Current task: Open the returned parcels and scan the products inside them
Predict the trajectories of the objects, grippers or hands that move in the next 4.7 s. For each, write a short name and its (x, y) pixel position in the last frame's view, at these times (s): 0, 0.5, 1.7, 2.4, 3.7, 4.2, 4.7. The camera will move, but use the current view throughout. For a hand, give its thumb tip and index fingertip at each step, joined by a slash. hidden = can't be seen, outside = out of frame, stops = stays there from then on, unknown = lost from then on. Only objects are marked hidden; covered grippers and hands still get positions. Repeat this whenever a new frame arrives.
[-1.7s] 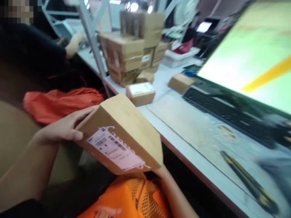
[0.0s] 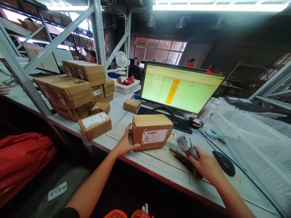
cardboard parcel with shipping label: (152, 131) (146, 131) (146, 132) (146, 132) (138, 131) (139, 133) (144, 135)
gray barcode scanner: (188, 147) (206, 157) stops
yellow and black utility knife: (186, 163) (186, 163) (186, 163) (178, 156) (157, 134) (157, 137) (186, 147)
left hand: (140, 145)/(130, 123) (135, 143)/(127, 122) (136, 143)/(128, 124) (137, 142)/(127, 120) (134, 144)/(142, 125) (135, 144)/(144, 126) (131, 150)/(120, 122)
right hand: (189, 154)/(189, 149) (192, 135)/(192, 133) (177, 134)/(177, 129) (177, 157)/(175, 151) (158, 139)/(156, 125) (161, 149)/(157, 133) (176, 141)/(175, 130)

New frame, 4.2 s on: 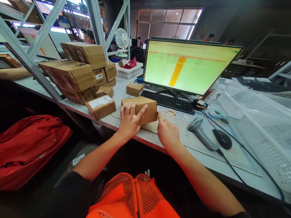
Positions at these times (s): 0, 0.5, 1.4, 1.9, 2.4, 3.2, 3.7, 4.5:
cardboard parcel with shipping label: (141, 111) (146, 114) (146, 118) (144, 121) (149, 119) (150, 122) (141, 112) (142, 115)
yellow and black utility knife: (158, 115) (185, 123) (186, 130) (158, 97) (178, 94) (161, 92) (191, 127) (173, 130)
left hand: (138, 121)/(146, 105) (134, 125)/(123, 102) (138, 125)/(136, 111) (137, 125)/(137, 120) (136, 126)/(138, 115) (135, 127)/(137, 110) (128, 118)/(129, 102) (145, 115)/(142, 108)
right hand: (162, 125)/(159, 111) (177, 117)/(177, 108) (179, 122)/(171, 115) (142, 103)/(138, 106) (154, 102)/(146, 104) (141, 103)/(138, 106) (189, 126)/(183, 123) (144, 108)/(146, 105)

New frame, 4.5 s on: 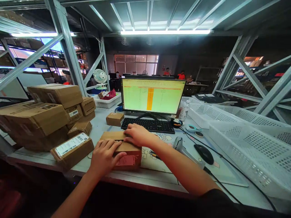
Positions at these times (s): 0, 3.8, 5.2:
left hand: (124, 151)/(121, 142) (136, 147)/(131, 140) unknown
right hand: (123, 141)/(125, 136) (209, 166)/(209, 157) (167, 134)/(167, 126)

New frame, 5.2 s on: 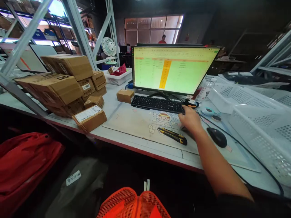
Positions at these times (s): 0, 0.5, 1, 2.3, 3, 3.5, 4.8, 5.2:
gray barcode scanner: (186, 130) (186, 130) (189, 128) (194, 136) (185, 132) (193, 129) (195, 133) (195, 133)
yellow and black utility knife: (173, 136) (173, 136) (173, 136) (173, 136) (173, 136) (173, 136) (167, 129) (167, 130)
small cardboard box: (126, 96) (126, 96) (126, 96) (143, 111) (145, 117) (136, 122) (141, 125) (143, 126)
right hand: (181, 115)/(182, 108) (169, 112)/(167, 109) (182, 119)/(180, 115) (188, 144)/(189, 139) (183, 139)/(183, 134) (189, 121)/(194, 116) (164, 128)/(162, 129) (159, 120)/(155, 118)

